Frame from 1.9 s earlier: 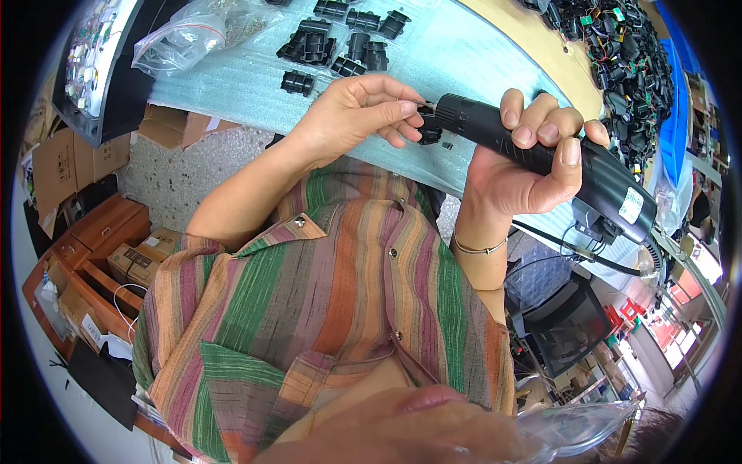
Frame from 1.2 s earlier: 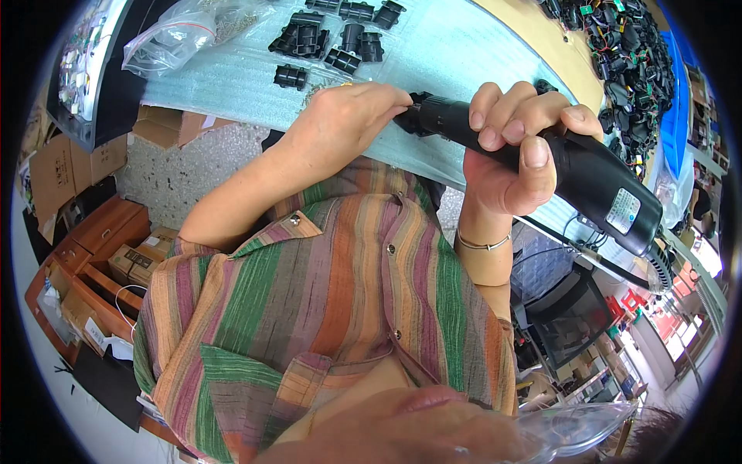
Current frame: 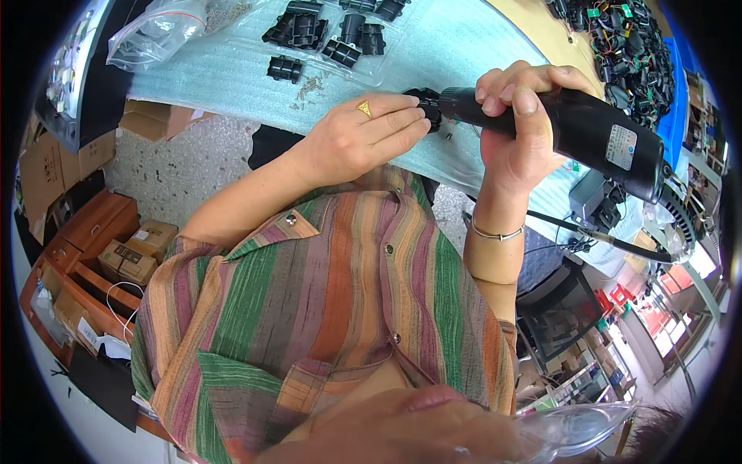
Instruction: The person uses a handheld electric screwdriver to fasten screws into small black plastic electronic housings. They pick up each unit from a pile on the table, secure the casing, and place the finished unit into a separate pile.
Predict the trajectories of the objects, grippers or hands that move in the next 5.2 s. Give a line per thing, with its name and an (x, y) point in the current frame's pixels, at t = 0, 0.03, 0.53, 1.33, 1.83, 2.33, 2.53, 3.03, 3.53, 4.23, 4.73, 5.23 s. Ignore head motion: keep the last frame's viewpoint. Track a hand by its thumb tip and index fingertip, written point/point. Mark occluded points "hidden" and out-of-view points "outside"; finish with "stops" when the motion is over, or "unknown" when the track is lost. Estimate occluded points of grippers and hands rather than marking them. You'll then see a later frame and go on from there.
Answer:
black electric screwdriver: (559, 125) (558, 125) (548, 124) (552, 171) (546, 173) (546, 166) (554, 174) (541, 166) (531, 160) (508, 172) (542, 161) (598, 224)
black plastic housing with wired battery: (425, 109) (425, 109) (419, 107) (413, 113) (413, 113) (413, 113) (413, 113) (420, 112) (417, 114) (419, 114) (434, 115) (431, 95)
left hand: (401, 136)/(423, 122) (401, 137)/(423, 122) (400, 138)/(421, 124) (399, 106)/(414, 94) (393, 99)/(411, 85) (396, 102)/(415, 90) (400, 99)/(422, 84) (415, 106)/(434, 97) (416, 106)/(428, 97) (417, 106)/(425, 97) (427, 100)/(440, 92) (407, 141)/(426, 135)
right hand: (518, 87)/(565, 69) (517, 87)/(564, 68) (507, 83)/(554, 77) (561, 160)/(605, 142) (557, 162)/(610, 142) (559, 157)/(606, 129) (558, 163)/(602, 134) (522, 144)/(568, 116) (504, 135)/(559, 104) (458, 128)/(515, 123) (524, 142)/(573, 127) (607, 219)/(631, 209)

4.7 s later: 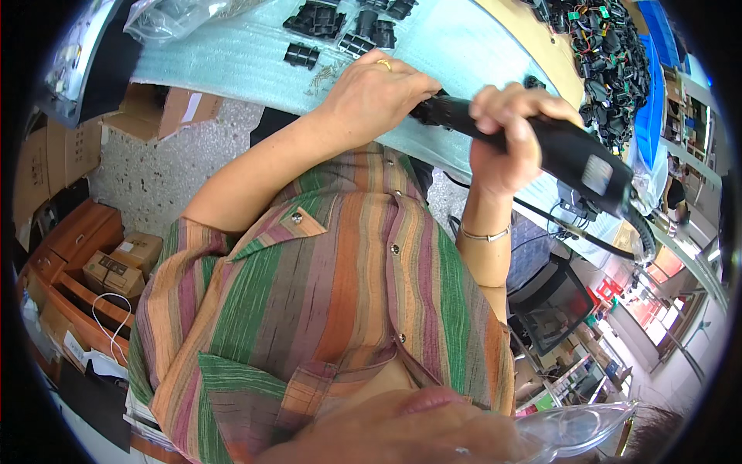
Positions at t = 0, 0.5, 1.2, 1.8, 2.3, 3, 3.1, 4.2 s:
black electric screwdriver: (536, 139) (588, 202) (611, 214) (605, 236) (593, 247) (601, 180) (603, 178) (600, 173)
black plastic housing with wired battery: (428, 108) (425, 89) hidden hidden hidden hidden hidden hidden
black plastic housing with wired battery: hidden (543, 131) (543, 131) (548, 133) (519, 114) (450, 96) (450, 96) (444, 96)
left hand: (420, 96)/(432, 87) (401, 134)/(419, 128) unknown
right hand: (519, 122)/(561, 108) (597, 196)/(618, 186) (609, 214)/(622, 211) (605, 229)/(617, 226) (595, 235)/(616, 234) (616, 191)/(649, 170) (617, 189)/(649, 167) (605, 175)/(641, 151)

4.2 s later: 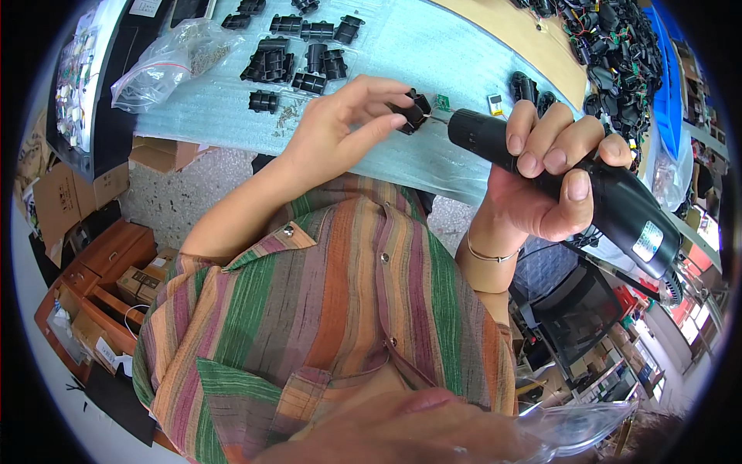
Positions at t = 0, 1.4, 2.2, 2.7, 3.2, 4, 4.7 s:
black electric screwdriver: (570, 177) (530, 113) (526, 123) (378, 97) (412, 103) (526, 150) (508, 153)
black plastic housing with wired battery: (410, 111) (415, 115) (416, 121) (409, 129) (401, 137) (393, 120) (393, 120)
left hand: (400, 125)/(407, 104) (399, 140)/(409, 117) (396, 144)/(408, 123) (382, 166)/(388, 152) (384, 155)/(389, 134) (384, 123)/(380, 115) (381, 126)/(376, 118)
right hand: (577, 180)/(626, 142) (489, 85)/(533, 65) (509, 103)/(553, 74) (330, 102)/(365, 54) (379, 109)/(418, 49) (534, 146)/(561, 109) (495, 145)/(533, 111)

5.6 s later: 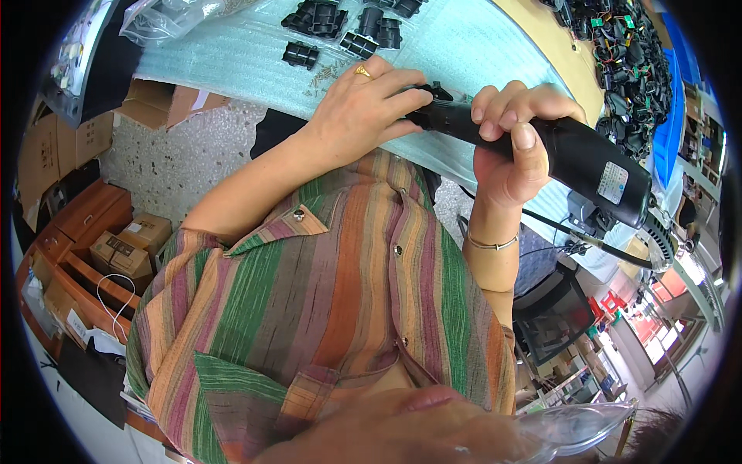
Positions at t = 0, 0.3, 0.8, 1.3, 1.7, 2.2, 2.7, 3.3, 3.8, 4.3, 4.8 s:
black electric screwdriver: (545, 146) (535, 147) (528, 160) (619, 249) (610, 247) (614, 240) (604, 251) (583, 209) (467, 94) (486, 97) (509, 115)
black plastic housing with wired battery: (429, 103) (429, 103) (435, 104) (584, 61) hidden hidden hidden hidden hidden hidden hidden
black plastic housing with wired battery: hidden hidden (551, 106) (551, 106) (551, 106) (551, 106) (532, 92) (481, 104) hidden hidden hidden
black plastic housing with wired battery: hidden hidden hidden (569, 126) (569, 126) (569, 126) (540, 109) (502, 79) stops
left hand: (409, 125)/(425, 99) (408, 128)/(421, 100) (414, 128)/(423, 101) (572, 61)/(573, 30) unknown
right hand: (521, 132)/(553, 105) (496, 123)/(557, 101) (487, 127)/(538, 114) (632, 250)/(650, 252) (614, 236)/(627, 244) (615, 219)/(629, 232) (611, 230)/(624, 241) (594, 208)/(621, 188) (420, 65)/(478, 43) (474, 76)/(519, 59) (507, 97)/(538, 79)

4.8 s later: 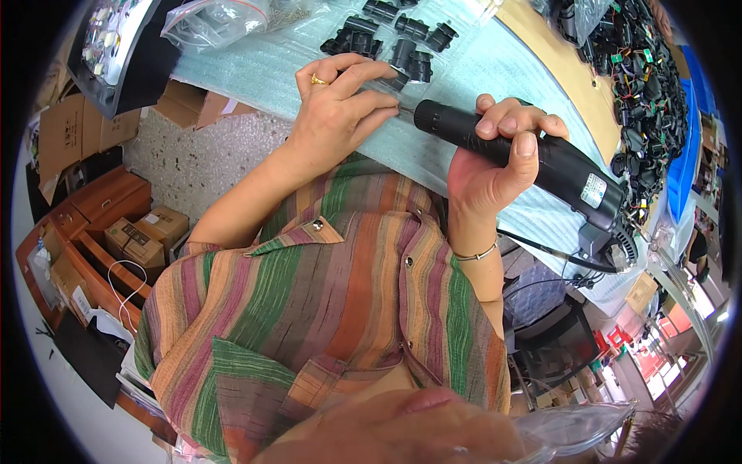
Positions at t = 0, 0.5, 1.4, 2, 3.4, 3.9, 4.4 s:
black electric screwdriver: (524, 153) (536, 164) (555, 182) (554, 182) (576, 211) (607, 226) (615, 199)
black plastic housing with wired battery: hidden hidden (496, 126) (496, 126) (496, 126) (506, 140) (504, 139)
left hand: (388, 115)/(388, 106) (394, 119)/(398, 108) (417, 117)/(420, 105) (417, 120)/(421, 110) (450, 135)/(446, 131) (473, 144)/(470, 137) (469, 147)/(464, 145)
right hand: (523, 136)/(553, 120) (535, 144)/(565, 131) (555, 166)/(586, 151) (553, 164)/(586, 153) (587, 208)/(611, 189) (611, 225)/(638, 204) (612, 181)/(633, 170)

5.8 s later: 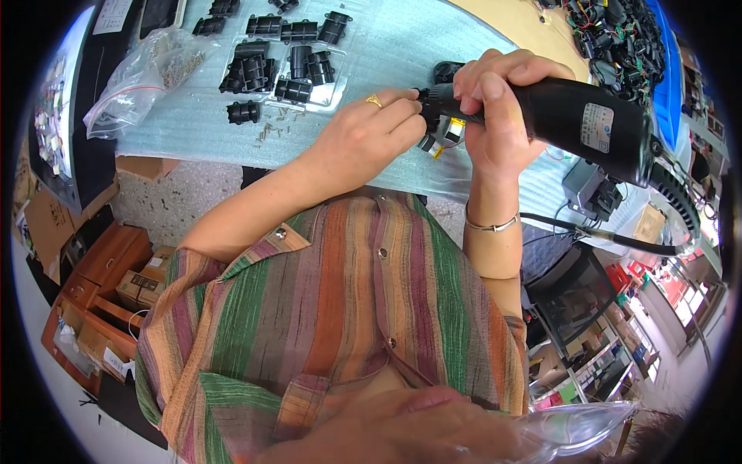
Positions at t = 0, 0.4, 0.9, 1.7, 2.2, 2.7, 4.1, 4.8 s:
black electric screwdriver: (539, 113) (549, 155) (544, 188) (542, 187) (546, 191) (534, 163) (509, 156) (374, 130)
black plastic housing with wired battery: (427, 109) (424, 109) (424, 106) (419, 106) (422, 105) (413, 102) (414, 101) hidden
left hand: (410, 129)/(408, 123) (406, 118)/(401, 112) (404, 117)/(405, 107) (404, 123)/(404, 108) (414, 127)/(412, 111) (401, 126)/(410, 100) (403, 121)/(411, 98) (268, 83)/(261, 66)
right hand: (479, 77)/(523, 69) (514, 126)/(563, 113) (528, 169)/(570, 150) (531, 167)/(574, 145) (543, 174)/(585, 150) (503, 138)/(549, 117) (480, 134)/(534, 105) (318, 124)/(364, 84)

